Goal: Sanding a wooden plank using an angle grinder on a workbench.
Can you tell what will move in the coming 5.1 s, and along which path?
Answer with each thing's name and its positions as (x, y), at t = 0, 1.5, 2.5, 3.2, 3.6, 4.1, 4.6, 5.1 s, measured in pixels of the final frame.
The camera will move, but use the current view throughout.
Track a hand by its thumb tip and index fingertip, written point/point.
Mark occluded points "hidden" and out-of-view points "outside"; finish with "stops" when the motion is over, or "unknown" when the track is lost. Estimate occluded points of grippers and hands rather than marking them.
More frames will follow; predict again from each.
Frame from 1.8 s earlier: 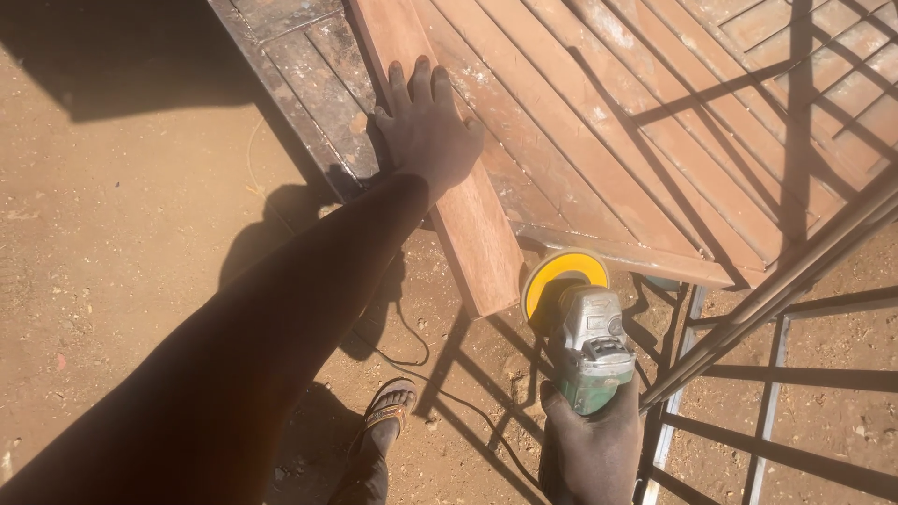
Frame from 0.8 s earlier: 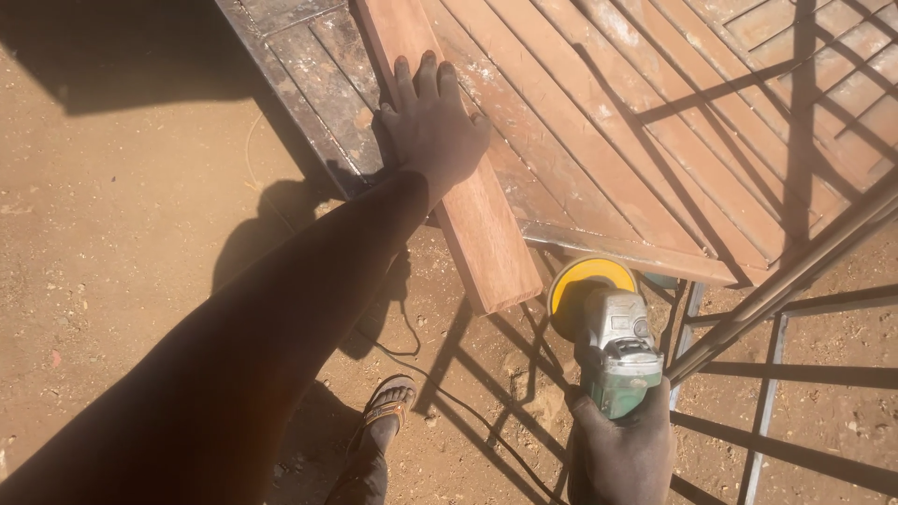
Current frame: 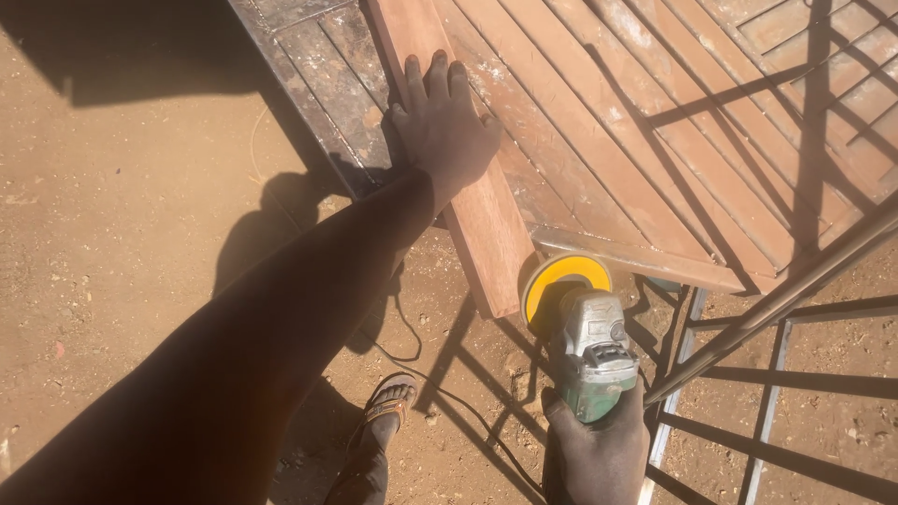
green angle grinder with yellow disc: (591, 348) (652, 388) (620, 411) (596, 346) (599, 347) (593, 346) (558, 361) (605, 354)
left hand: (489, 115)/(456, 63) (448, 218)/(421, 230) (500, 113)/(457, 65) (483, 123)/(463, 61) (483, 117)/(464, 60) stops
right hand: (554, 401)/(601, 378) (609, 431)/(647, 407) (572, 454)/(633, 413) (555, 393)/(587, 365) (553, 391)/(608, 368) (550, 393)/(614, 352) (525, 413)/(578, 410) (536, 399)/(595, 378)

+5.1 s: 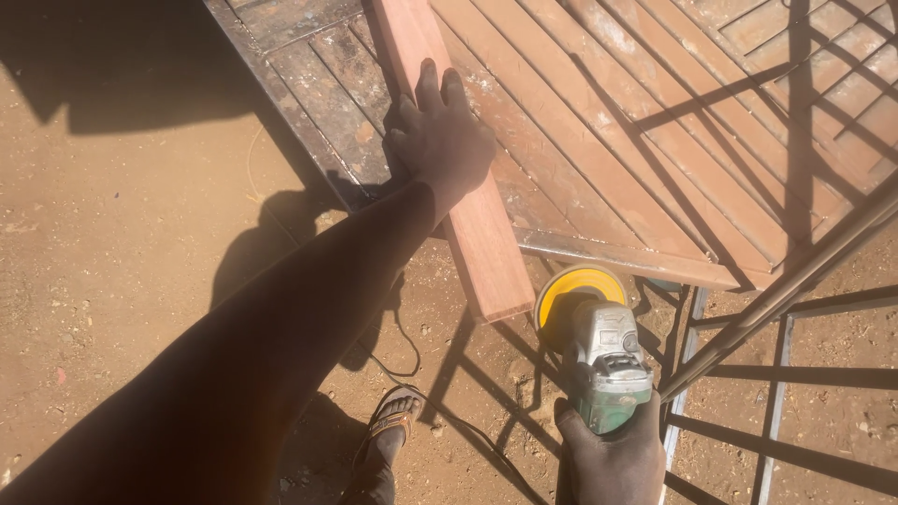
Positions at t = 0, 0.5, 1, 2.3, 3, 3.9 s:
long reddish wooden plank: (453, 154) (452, 153) (448, 158) (451, 150) (441, 150) (443, 136)
green angle grinder with yellow disc: (602, 356) (606, 346) (582, 352) (557, 375) (453, 411) (430, 393)
right hand: (534, 405)/(593, 380) (565, 396)/(624, 372) (522, 402)/(580, 373) (519, 425)/(562, 417) (427, 420)/(441, 403) (418, 385)/(424, 378)

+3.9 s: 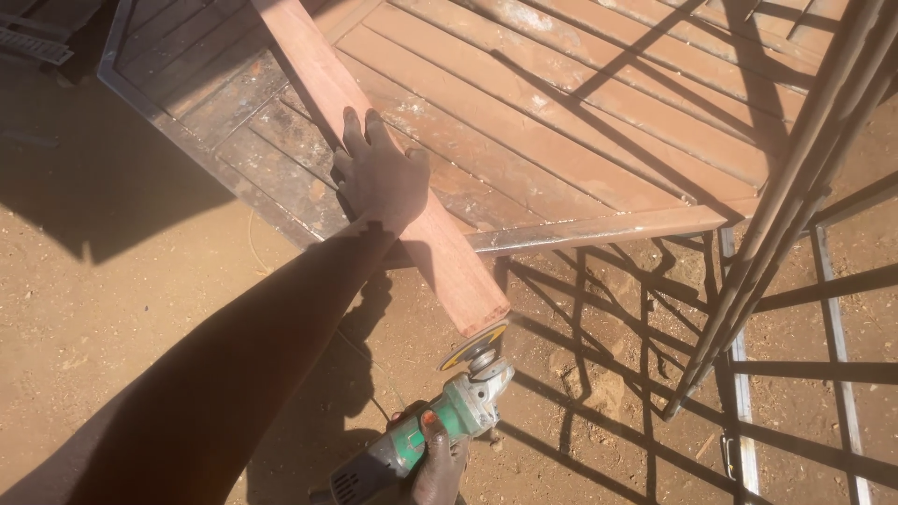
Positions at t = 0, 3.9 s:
long reddish wooden plank: (383, 171) outside
green angle grinder with yellow disc: (445, 417) outside
right hand: (429, 412)/(437, 403) (568, 64)/(551, 62)

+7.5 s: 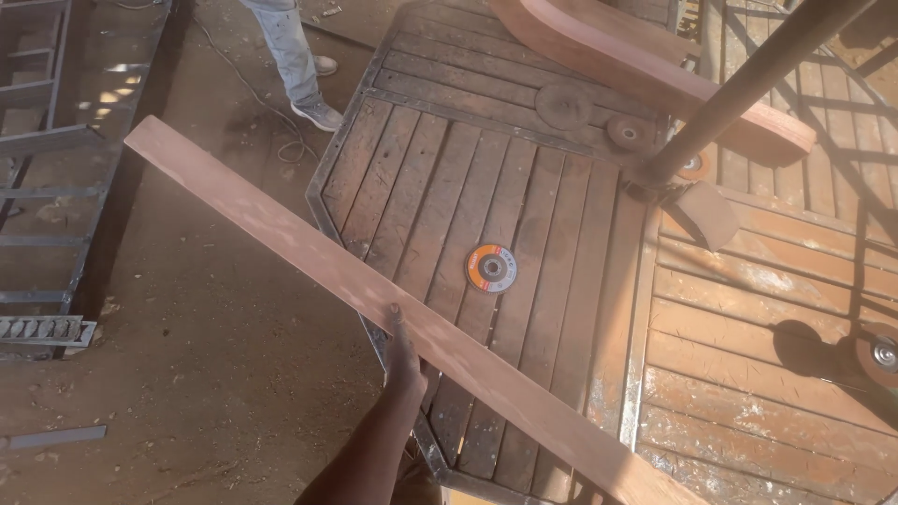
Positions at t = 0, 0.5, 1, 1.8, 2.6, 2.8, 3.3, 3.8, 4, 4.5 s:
long reddish wooden plank: (414, 323) (390, 441) (192, 398) outside outside outside outside outside outside outside
left hand: (393, 300)/(381, 317) (222, 453)/(290, 399) (132, 423)/(191, 377) outside outside outside outside outside outside outside

